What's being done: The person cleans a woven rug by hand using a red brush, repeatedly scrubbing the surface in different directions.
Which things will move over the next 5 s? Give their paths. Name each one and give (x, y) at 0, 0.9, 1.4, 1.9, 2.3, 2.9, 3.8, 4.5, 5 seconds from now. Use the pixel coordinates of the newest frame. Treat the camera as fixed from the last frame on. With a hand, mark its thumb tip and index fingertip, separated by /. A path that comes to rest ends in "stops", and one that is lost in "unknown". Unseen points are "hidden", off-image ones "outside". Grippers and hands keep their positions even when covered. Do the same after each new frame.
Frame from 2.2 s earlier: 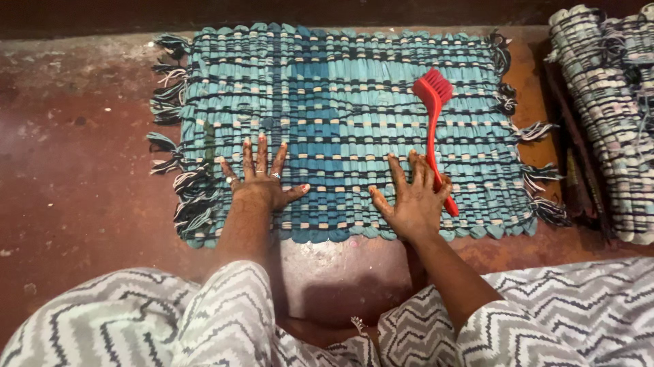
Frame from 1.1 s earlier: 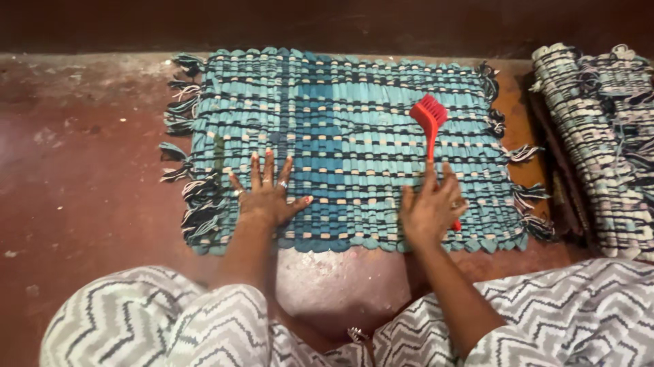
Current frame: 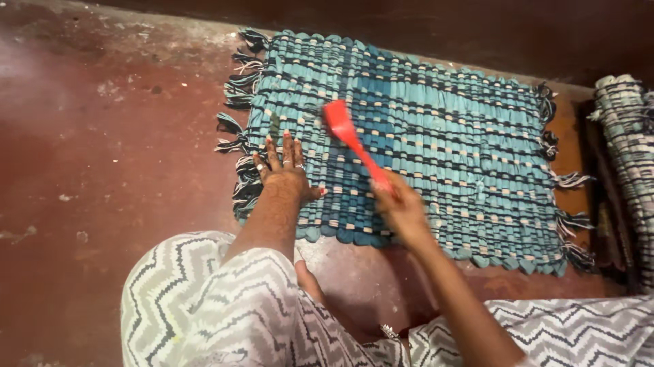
red scrub brush: (359, 149) (481, 170) (385, 143) (306, 126) (486, 155) (446, 127) (422, 92) (491, 118) (481, 147)
right hand: (375, 189)/(377, 173) (468, 194)/(474, 186) (392, 180)/(392, 170) (329, 165)/(335, 143) (468, 174)/(474, 171) (443, 153)/(448, 147) (411, 123)/(426, 113) (478, 141)/(487, 133) (475, 173)/(488, 162)

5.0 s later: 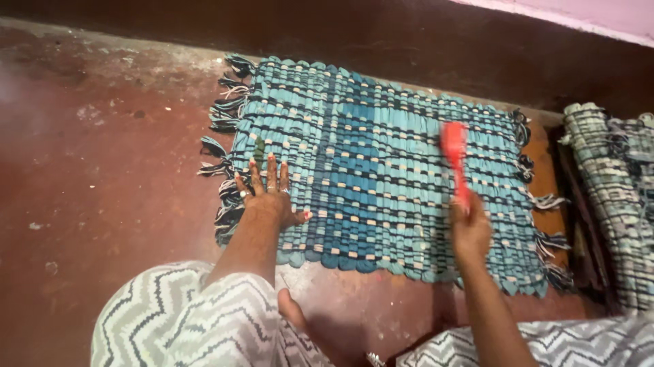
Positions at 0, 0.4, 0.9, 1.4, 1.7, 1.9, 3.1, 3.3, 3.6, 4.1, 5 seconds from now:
red scrub brush: (459, 171) (313, 185) (408, 188) (414, 195) (264, 181) (297, 172) (256, 143) (330, 141) (378, 134) (388, 143) (325, 100)
left hand: (309, 218)/(283, 162) (304, 221)/(273, 157) (290, 212)/(245, 159) (263, 219)/(247, 167) (254, 203)/(256, 177) (253, 228)/(255, 177) (298, 199)/(255, 161) (309, 203)/(252, 164) stops
right hand: (454, 196)/(466, 186) (340, 225)/(347, 201) (400, 223)/(408, 208) (410, 223)/(416, 211) (290, 223)/(295, 198) (314, 213)/(322, 192) (282, 178)/(288, 155) (339, 175)/(344, 161) (365, 164)/(377, 153) (373, 171)/(383, 159) (319, 131)/(335, 117)

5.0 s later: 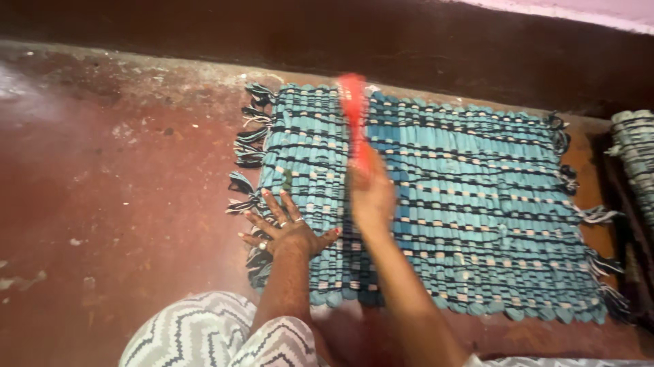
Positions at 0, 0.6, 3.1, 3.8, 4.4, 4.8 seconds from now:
red scrub brush: (357, 126) (469, 142) (493, 167) (529, 203) (458, 196) (311, 205)
right hand: (351, 161)/(367, 144) (452, 158)/(464, 156) (497, 201)/(501, 189) (501, 221)/(520, 215) (467, 235)/(478, 220) (343, 247)/(343, 229)

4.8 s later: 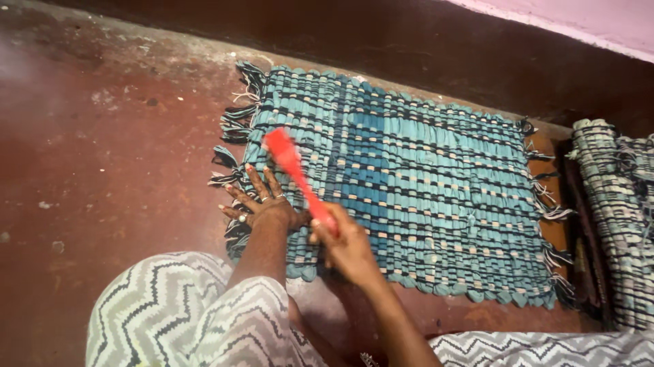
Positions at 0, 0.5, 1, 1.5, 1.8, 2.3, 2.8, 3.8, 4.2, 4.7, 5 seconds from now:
red scrub brush: (301, 181) (452, 197) (392, 196) (283, 180) (453, 205) (344, 165) (284, 157) (369, 157) (300, 143) (414, 150) (278, 133)
left hand: (320, 220)/(265, 167) (318, 215)/(262, 167) (310, 221)/(240, 170) (312, 221)/(242, 171) (311, 221)/(244, 169) (310, 220)/(244, 169) (305, 209)/(242, 166) (312, 219)/(245, 166) stops
right hand: (329, 221)/(329, 206) (430, 225)/(438, 215) (399, 228)/(406, 210) (305, 217)/(312, 195) (438, 222)/(455, 212) (356, 201)/(363, 184) (305, 196)/(313, 172) (373, 186)/(384, 171) (318, 179)/(330, 155) (393, 171)/(413, 160) (294, 164)/(301, 144)

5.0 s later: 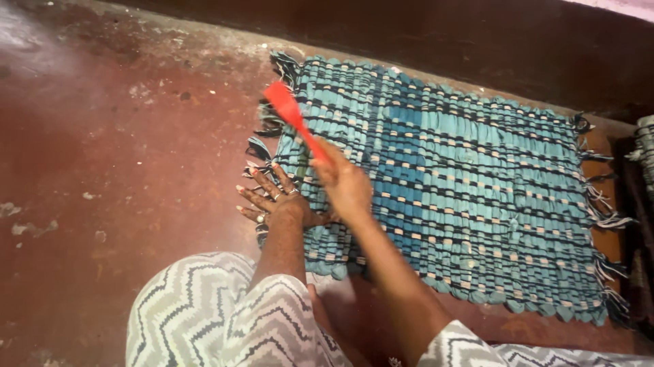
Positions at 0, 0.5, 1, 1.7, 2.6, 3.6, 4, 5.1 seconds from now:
red scrub brush: (301, 128) (379, 100) (469, 133) (466, 108) (506, 117) (310, 140) (517, 175) (327, 194)
left hand: (336, 219)/(271, 164) (335, 219)/(269, 161) (336, 219)/(269, 161) (340, 218)/(273, 161) (339, 218)/(271, 160) (339, 216)/(273, 161) (339, 217)/(271, 159) (310, 213)/(288, 174)
right hand: (317, 162)/(326, 140) (371, 138)/(389, 118) (444, 144)/(463, 134) (462, 127)/(473, 115) (483, 141)/(501, 127) (334, 183)/(342, 157) (494, 189)/(518, 179) (345, 240)/(351, 214)

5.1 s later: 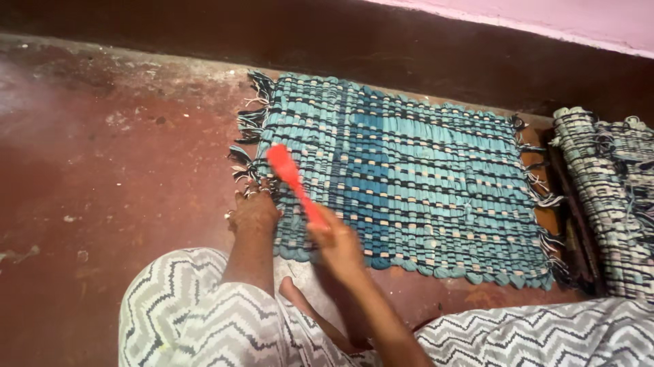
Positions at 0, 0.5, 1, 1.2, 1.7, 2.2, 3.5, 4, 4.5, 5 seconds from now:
red scrub brush: (298, 190) (317, 191) (410, 211) (284, 212) (415, 220) (353, 215) (353, 242) (296, 267) (368, 254) (428, 280)
left hand: (285, 211)/(262, 180) (291, 223)/(258, 174) (277, 207)/(259, 172) (264, 193)/(256, 186) (254, 165)/(246, 178) (244, 145)/(240, 170) (270, 149)/(261, 173) (287, 160)/(277, 179) (289, 159)/(278, 177) (291, 159)/(280, 175)
right hand: (317, 228)/(320, 205) (331, 227)/(339, 207) (390, 238)/(401, 223) (305, 247)/(314, 223) (396, 249)/(408, 231) (355, 253)/(363, 233) (361, 281)/(363, 263) (311, 298)/(314, 269) (373, 299)/(372, 293) (427, 318)/(432, 293)

